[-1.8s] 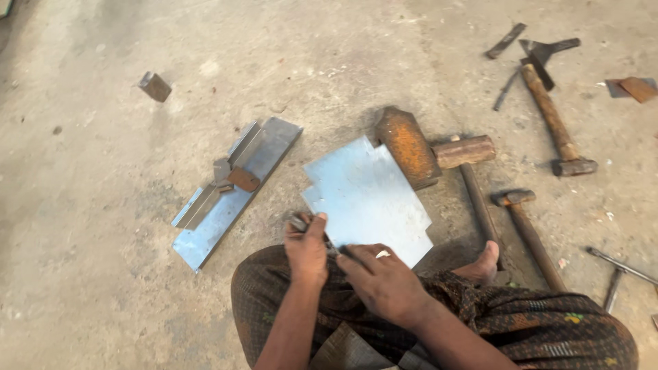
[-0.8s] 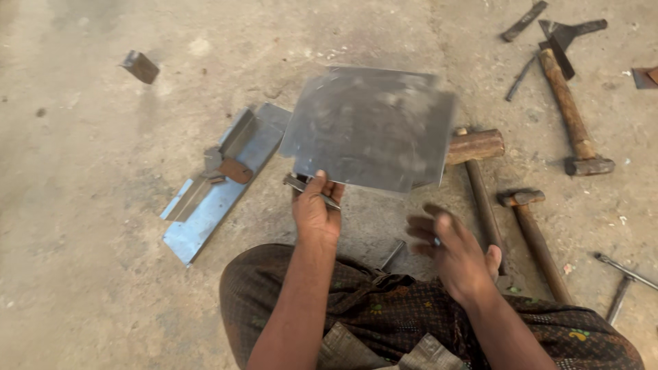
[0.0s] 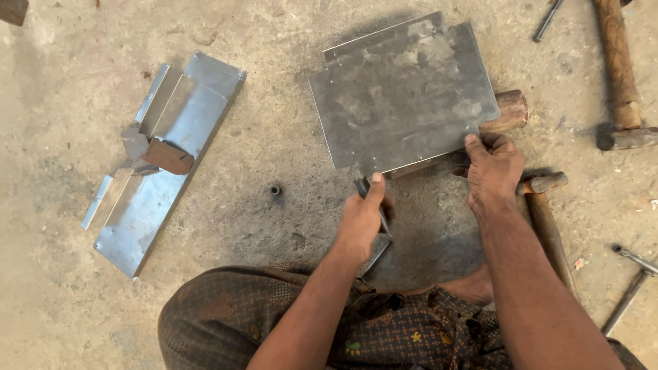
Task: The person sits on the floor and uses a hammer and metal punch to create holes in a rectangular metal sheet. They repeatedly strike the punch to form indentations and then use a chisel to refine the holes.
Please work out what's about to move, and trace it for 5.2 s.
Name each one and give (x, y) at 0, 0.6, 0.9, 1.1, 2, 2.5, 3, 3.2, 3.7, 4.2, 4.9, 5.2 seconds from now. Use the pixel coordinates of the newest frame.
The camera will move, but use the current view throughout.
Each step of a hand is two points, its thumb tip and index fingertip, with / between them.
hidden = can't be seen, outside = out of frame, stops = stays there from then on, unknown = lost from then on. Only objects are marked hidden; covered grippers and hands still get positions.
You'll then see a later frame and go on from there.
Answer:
short pointed steel punch: (372, 203) (376, 139) (387, 134) (379, 136) (416, 124) (415, 125) (424, 134) (412, 125) (422, 137) (420, 169) (385, 218) (385, 218)
wooden mallet: (506, 113) (492, 139) (565, 145) stops
ball-peen hammer: (547, 228) (547, 228) (547, 228) (547, 228) outside (629, 228) (500, 180) (563, 191) outside (635, 233) (577, 235) (577, 235)
left hand: (379, 176)/(390, 201) (370, 115)/(388, 132) (376, 115)/(397, 130) (381, 119)/(392, 135) (428, 149)/(421, 137) (429, 151)/(421, 139) (432, 156)/(425, 135) (428, 152)/(419, 139) (432, 158)/(423, 139) (434, 192)/(417, 183) (276, 188)/(255, 185) (277, 185)/(271, 178)
right hand: (470, 136)/(475, 132) (478, 174)/(507, 156) (538, 170)/(574, 161) (565, 212)/(599, 200) (643, 300)/outside (627, 300)/(649, 265) (526, 232)/(545, 205) (559, 264)/(582, 226) (558, 253)/(579, 212) (620, 275)/(648, 261) (458, 226)/(475, 199) (430, 200)/(444, 191)

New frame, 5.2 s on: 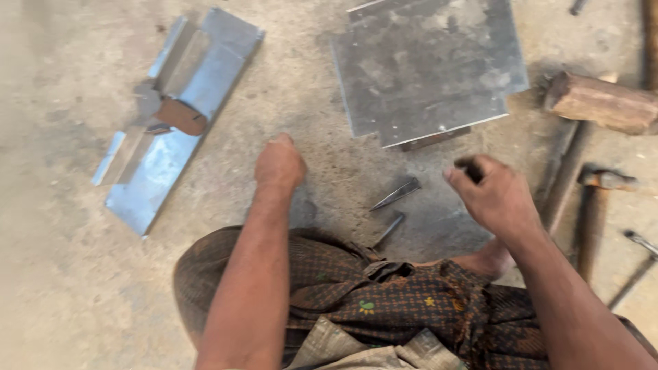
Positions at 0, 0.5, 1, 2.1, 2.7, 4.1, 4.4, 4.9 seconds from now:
notched rectangular metal sheet: (430, 64) (449, 64) (534, 45) (436, 70) (433, 73) (419, 76) stops
ball-peen hammer: (594, 221) (594, 221) (594, 221) (594, 221) (594, 221) (608, 160) (531, 168) (585, 129)
thin cylindrical steel punch: (388, 230) (388, 230) (388, 230) (425, 118) (436, 120) (448, 122) (440, 138) (437, 116)
left hand: (295, 151)/(289, 144) (399, 200)/(391, 185) (423, 169)/(408, 153) (441, 128)/(439, 124) (449, 130)/(441, 125) (448, 132)/(438, 119) (444, 137)/(434, 127) (441, 137)/(431, 129)
right hand: (454, 172)/(467, 165) (520, 91)/(520, 91) (610, 67)/(608, 63) (486, 120)/(488, 118) (488, 119)/(488, 119) (608, 255)/(637, 197) (567, 237)/(591, 194) (560, 217)/(591, 166)

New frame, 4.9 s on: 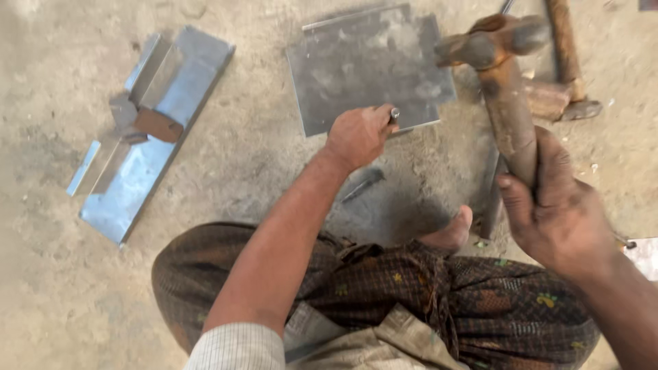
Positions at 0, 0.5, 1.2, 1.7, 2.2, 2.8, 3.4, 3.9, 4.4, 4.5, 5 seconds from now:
notched rectangular metal sheet: (370, 72) (370, 72) (370, 72) (388, 65) (418, 74) (479, 50) (517, 49) (589, 83) (594, 92) (603, 94) outside
ball-peen hammer: (511, 118) (458, 135) (451, 169) (505, 224) (519, 203) stops
thin cylindrical steel punch: (394, 115) (395, 118) (401, 137) (403, 110) (415, 167) (389, 170) hidden hidden hidden hidden hidden
long tapered steel rod: (585, 264) (585, 264) (585, 264) (585, 264) (585, 264) (585, 264) (585, 264) (585, 264) (561, 280) (575, 293) (474, 225)
left hand: (398, 132)/(390, 127) (398, 129)/(387, 123) (396, 139)/(388, 135) (408, 126)/(401, 125) (413, 174)/(416, 163) (382, 193)/(377, 191) (366, 216)/(346, 208) (583, 265)/(552, 251) (585, 278)/(561, 268) (602, 292)/(581, 286) (470, 229)/(475, 217)
right hand: (491, 183)/(511, 141) (471, 186)/(493, 133) (475, 209)/(491, 163) (461, 195)/(475, 170) (456, 147)/(443, 147) (509, 125)/(501, 118) (558, 124)/(537, 134) (652, 203)/(623, 175) (653, 195)/(630, 183) (650, 202)/(629, 192) outside

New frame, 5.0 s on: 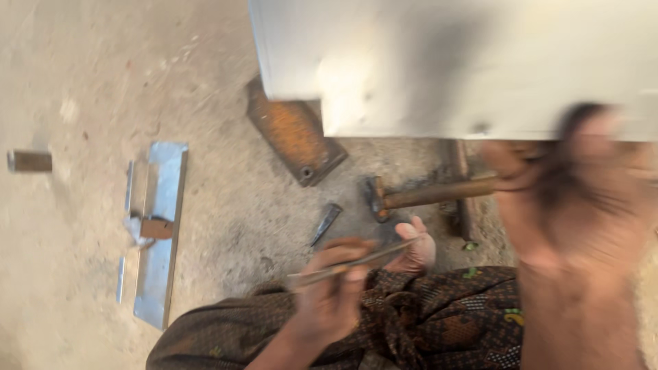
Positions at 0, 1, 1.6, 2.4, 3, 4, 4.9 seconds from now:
notched rectangular metal sheet: (452, 62) (280, 122) (266, 127) (266, 127) (266, 127) (235, 127) (209, 131)
ball-peen hammer: (442, 192) (442, 192) (442, 192) (393, 174) (273, 231) (312, 198) (272, 217)
long tapered steel rod: (355, 263) (222, 208) (249, 152) (251, 155) (262, 152) (252, 119) (235, 120)
left hand: (358, 267)/(362, 250) (243, 198)/(234, 188) (261, 162)/(258, 159) (266, 171)/(258, 159) (274, 169)/(269, 153) (268, 140)/(265, 142) (257, 138)/(249, 133)
right hand: (573, 127)/(576, 107) (321, 149)/(339, 143) (348, 166)/(367, 166) (490, 262)/(503, 192) (433, 280)/(411, 198) (426, 265)/(433, 195) (352, 250)/(359, 203)

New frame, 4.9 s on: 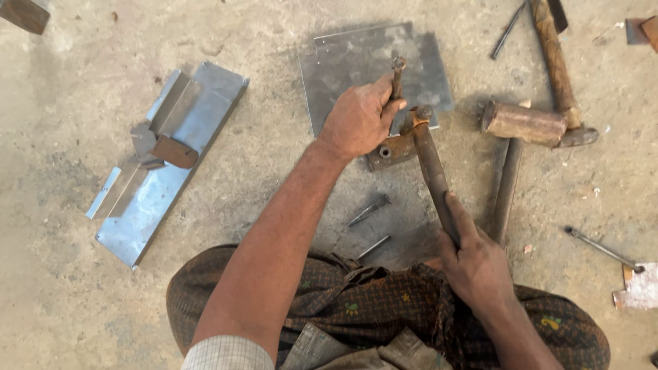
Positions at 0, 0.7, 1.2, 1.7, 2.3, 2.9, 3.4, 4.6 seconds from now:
notched rectangular metal sheet: (372, 80) (372, 80) (378, 69) (528, 327) outside outside outside outside
ball-peen hammer: (434, 180) (483, 194) (491, 213) stops
long tapered steel rod: (397, 84) (503, 202) (579, 237) (625, 334) outside outside outside outside
left hand: (404, 108)/(393, 101) (469, 209)/(457, 204) (366, 106)/(375, 84) (374, 229)/(413, 170) outside/(468, 333) outside/(480, 336) outside/(442, 366) (423, 342)/(423, 334)
right hand: (438, 236)/(454, 199) (473, 231)/(467, 229) (610, 237)/(589, 239) outside/(632, 303) outside outside outside outside

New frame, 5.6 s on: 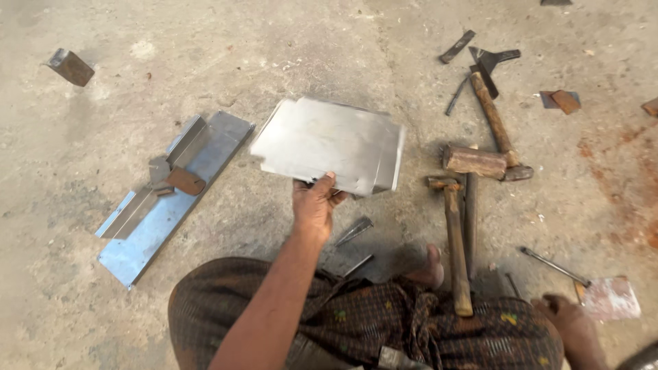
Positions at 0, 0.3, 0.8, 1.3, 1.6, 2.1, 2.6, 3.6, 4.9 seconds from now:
notched rectangular metal sheet: (329, 146) (344, 131) (347, 124) (345, 124) (343, 124) (342, 129) (345, 136) (351, 136) (350, 149)
ball-peen hammer: (454, 238) (454, 238) (454, 238) (435, 208) (435, 187) (385, 164) (397, 153) (394, 168) (394, 184)
left hand: (333, 172)/(320, 163) (365, 154)/(365, 157) (331, 170)/(323, 184) (344, 167)/(343, 174) (344, 169)/(345, 173) (345, 166)/(348, 172) (342, 168)/(346, 174) (346, 168)/(345, 178) (340, 181)/(340, 184)
right hand: (535, 292)/(545, 291) (453, 232)/(471, 219) (362, 187)/(365, 168) (433, 217)/(459, 204) (441, 218)/(457, 188) (418, 195)/(407, 165) (416, 192)/(409, 158) (413, 204)/(413, 173) (419, 215)/(413, 189)

